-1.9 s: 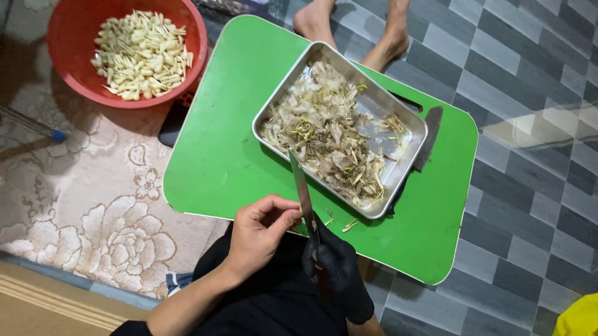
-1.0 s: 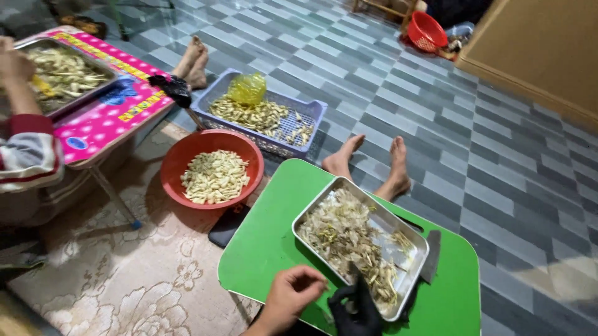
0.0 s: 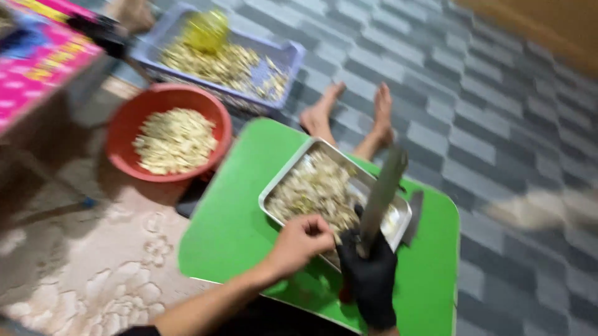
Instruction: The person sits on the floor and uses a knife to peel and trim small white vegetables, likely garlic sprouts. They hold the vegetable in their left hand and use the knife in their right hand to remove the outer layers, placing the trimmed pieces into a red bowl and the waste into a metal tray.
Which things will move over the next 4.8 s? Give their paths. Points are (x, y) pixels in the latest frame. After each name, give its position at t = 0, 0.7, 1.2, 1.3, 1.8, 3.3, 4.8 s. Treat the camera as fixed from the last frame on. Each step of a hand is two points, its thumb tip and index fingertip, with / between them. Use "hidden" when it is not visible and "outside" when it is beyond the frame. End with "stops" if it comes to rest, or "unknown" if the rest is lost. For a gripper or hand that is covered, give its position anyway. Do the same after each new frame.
wooden-handled knife: (374, 217) (372, 201) (380, 190) (384, 190) (358, 202) (383, 200) (379, 193)
small white garlic sprout: (337, 240) (353, 217) (351, 217) (353, 216) (345, 225) (354, 220) (352, 218)
left hand: (329, 240)/(330, 241) (353, 225)/(349, 222) (344, 221)/(341, 221) (346, 221)/(345, 221) (338, 229)/(333, 225) (351, 230)/(347, 227) (347, 224)/(347, 220)
right hand: (343, 244)/(355, 219) (354, 225)/(369, 197) (354, 213)/(358, 207) (357, 212)/(360, 206) (346, 236)/(358, 205) (355, 234)/(364, 218) (354, 215)/(358, 209)

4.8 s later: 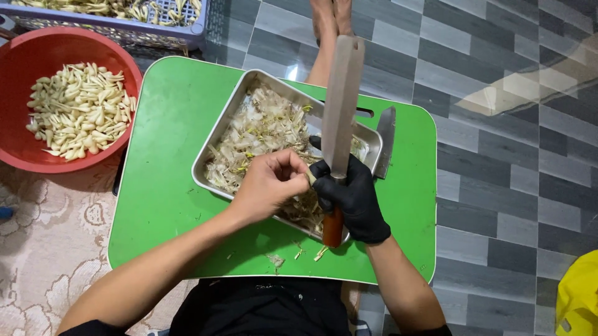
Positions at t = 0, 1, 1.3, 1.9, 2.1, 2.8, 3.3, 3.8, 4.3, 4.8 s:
wooden-handled knife: (338, 140) (346, 139) (343, 139) (339, 146) (337, 146) (339, 142) (343, 141) (349, 147) (348, 146) (350, 139)
right hand: (311, 176)/(315, 167) (309, 181)/(318, 173) (311, 173)/(319, 170) (312, 171)/(321, 170) (314, 168)/(321, 170) (314, 168)/(321, 167) (315, 172)/(321, 165) (323, 164)/(326, 162) (317, 167)/(325, 168) (321, 167)/(329, 164)

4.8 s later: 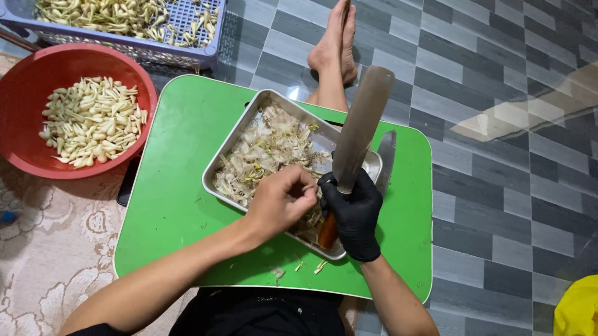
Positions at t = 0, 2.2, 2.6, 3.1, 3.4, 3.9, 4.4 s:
wooden-handled knife: (351, 156) hidden (344, 165) (347, 167) (338, 169) (350, 166) (349, 169)
small white garlic sprout: (319, 190) (316, 194) (318, 191) (319, 202) (315, 206) (320, 202) (323, 196)
left hand: (314, 190)/(312, 192) (311, 201)/(308, 192) (292, 193)/(303, 187) (314, 206)/(316, 203) (309, 209)/(309, 205) (304, 203)/(303, 198) (315, 204)/(317, 197)

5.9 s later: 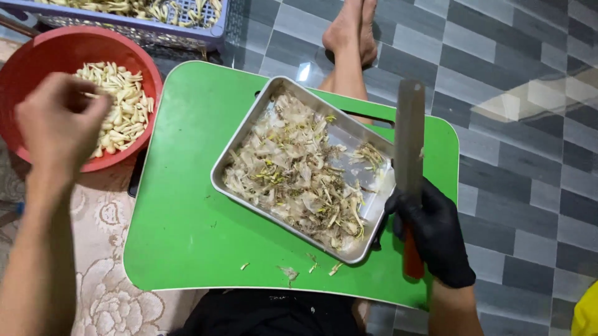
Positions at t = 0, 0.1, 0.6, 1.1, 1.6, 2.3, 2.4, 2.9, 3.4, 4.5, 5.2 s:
wooden-handled knife: (409, 177) (404, 174) (324, 164) (356, 169) (313, 201) (310, 200) (311, 200) (309, 192) (343, 168) (311, 189) (374, 213)
small white garlic sprout: (101, 92) (80, 87) hidden hidden hidden hidden hidden hidden hidden hidden hidden
small white garlic sprout: hidden hidden hidden (331, 194) hidden hidden hidden hidden (328, 199) hidden (333, 242)
left hand: (98, 100)/(93, 94) (80, 99)/(62, 89) (300, 197)/(299, 189) (338, 205)/(334, 192) (320, 203)/(330, 185) (312, 209)/(319, 194) (316, 206)/(323, 196) (314, 209)/(324, 202) (330, 205)/(334, 198) (314, 203)/(321, 200) (344, 254)/(340, 238)
right hand: (397, 199)/(391, 205) (383, 205)/(384, 191) (336, 205)/(341, 154) (339, 194)/(344, 185) (341, 232)/(339, 188) (336, 233)/(334, 187) (335, 232)/(333, 188) (333, 225)/(336, 187) (365, 205)/(350, 181) (332, 220)/(332, 193) (337, 245)/(344, 232)

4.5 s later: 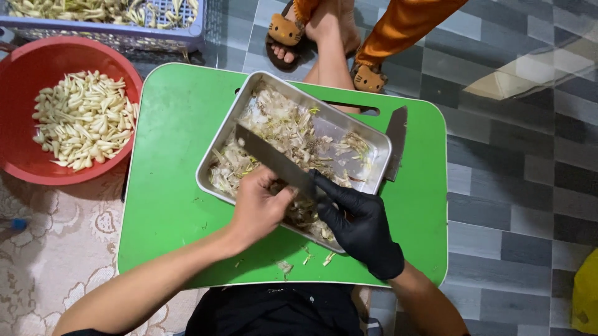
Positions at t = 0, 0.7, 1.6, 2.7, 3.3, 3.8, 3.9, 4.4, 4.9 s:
wooden-handled knife: (292, 175) (360, 194) (381, 207) (374, 202) (323, 227) (247, 282) (248, 282) (247, 283) (252, 279)
small white garlic sprout: hidden (319, 227) (337, 227) (353, 196) (252, 226) (213, 246) (213, 246) (212, 244) (218, 243)
left hand: (298, 189)/(305, 185) (330, 239)/(324, 222) (303, 200)/(306, 201) (303, 197)/(310, 197) (250, 240)/(260, 224) (214, 250)/(209, 247) (214, 249)/(209, 245) (210, 251)/(207, 248) (215, 249)/(212, 248)
right hand: (317, 205)/(314, 177) (325, 229)/(331, 215) (343, 223)/(342, 214) (361, 204)/(356, 191) (323, 255)/(310, 239) (269, 324)/(249, 280) (267, 325)/(248, 277) (266, 327)/(249, 283) (271, 313)/(251, 279)

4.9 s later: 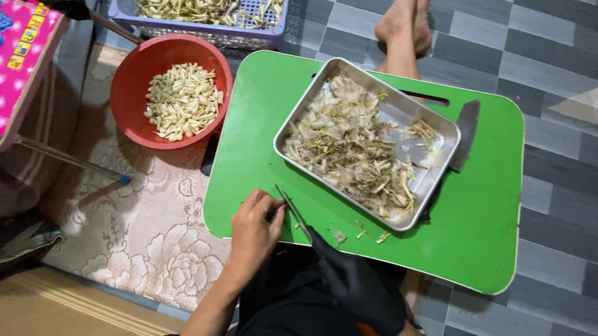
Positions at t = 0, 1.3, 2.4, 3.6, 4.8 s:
wooden-handled knife: (310, 238) (368, 208) (374, 207) (378, 200) (413, 201)
small white garlic sprout: (283, 203) (368, 207) (369, 209) (368, 207) (381, 212)
left hand: (280, 207)/(278, 205) (365, 210)/(366, 206) (366, 213)/(364, 206) (365, 213)/(361, 209) (375, 214)/(373, 208)
right hand: (325, 270)/(309, 238) (380, 242)/(370, 210) (379, 238)/(369, 211) (383, 226)/(371, 203) (374, 207)/(392, 203)

